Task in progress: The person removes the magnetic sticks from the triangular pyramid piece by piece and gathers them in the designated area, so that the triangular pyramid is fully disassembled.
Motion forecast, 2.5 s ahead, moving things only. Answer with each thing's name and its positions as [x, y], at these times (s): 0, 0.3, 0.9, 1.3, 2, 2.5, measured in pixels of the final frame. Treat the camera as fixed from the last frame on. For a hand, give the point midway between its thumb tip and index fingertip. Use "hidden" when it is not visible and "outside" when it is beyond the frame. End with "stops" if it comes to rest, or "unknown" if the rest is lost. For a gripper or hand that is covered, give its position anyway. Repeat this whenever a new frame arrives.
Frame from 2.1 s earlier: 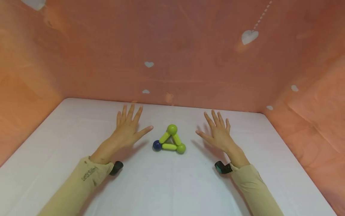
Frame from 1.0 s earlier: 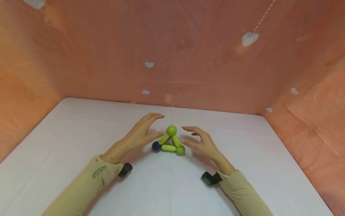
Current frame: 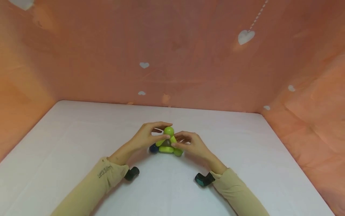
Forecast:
green magnetic ball: [169, 131] [169, 131] [168, 130] [164, 129] [151, 127] [144, 131]
lime green magnetic stick: [161, 142] [161, 142] [160, 141] [161, 141] [155, 138] [153, 139]
left hand: [170, 130] [169, 131] [168, 130] [162, 129] [151, 126] [143, 129]
right hand: [171, 141] [170, 141] [170, 141] [175, 140] [184, 135] [187, 134]

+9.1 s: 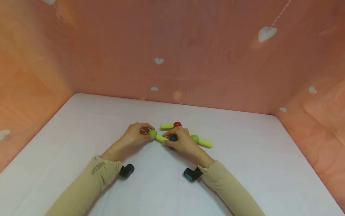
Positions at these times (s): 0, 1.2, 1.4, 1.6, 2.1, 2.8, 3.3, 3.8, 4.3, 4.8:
magnetic stick-and-ball pyramid: [177, 137] [182, 138] stops
green magnetic ball: [153, 134] [151, 129] [146, 119] [143, 114] [140, 106] stops
lime green magnetic stick: [161, 139] [168, 145] stops
left hand: [151, 133] [149, 128] [144, 117] [140, 113] [137, 105] [137, 105] [136, 106] [135, 111] [143, 123] [156, 130]
right hand: [160, 139] [169, 145] [171, 144] [171, 144] [171, 145] [171, 144] [171, 144] [172, 143] [177, 134] [177, 126]

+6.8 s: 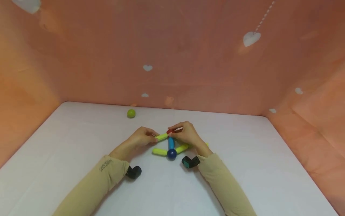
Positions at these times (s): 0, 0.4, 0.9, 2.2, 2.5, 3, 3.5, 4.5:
lime green magnetic stick: [161, 137] [150, 138] [128, 132] hidden [125, 132] stops
left hand: [155, 139] [143, 139] [123, 133] [136, 131] [153, 147] [156, 153] [155, 152] [149, 154]
right hand: [167, 132] [167, 132] [167, 132] [174, 134] [172, 149] [168, 155] [167, 151] [168, 151]

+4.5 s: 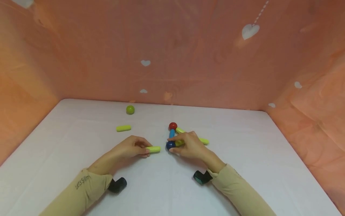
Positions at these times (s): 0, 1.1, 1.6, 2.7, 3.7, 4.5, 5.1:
lime green magnetic stick: [153, 149] [123, 135] stops
red magnetic ball: [173, 126] [173, 126] [173, 126] [173, 126] [167, 131] [164, 133] [163, 133]
blue magnetic stick: [172, 134] [172, 134] [172, 134] [172, 134] [171, 142] stops
left hand: [148, 150] [119, 136] [117, 136] [159, 133] [166, 133] [163, 133] [163, 134]
right hand: [167, 146] [167, 146] [167, 147] [179, 132] [173, 134] [170, 134] [167, 142]

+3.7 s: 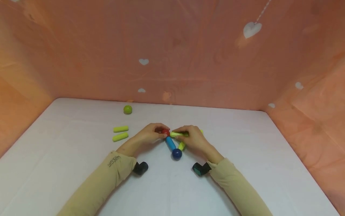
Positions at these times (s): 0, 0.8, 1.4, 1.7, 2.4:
magnetic stick-and-ball pyramid: [178, 144] [178, 146] [182, 142] [185, 146] [186, 147]
right hand: [172, 135] [169, 136] [166, 144] [169, 146] [173, 149]

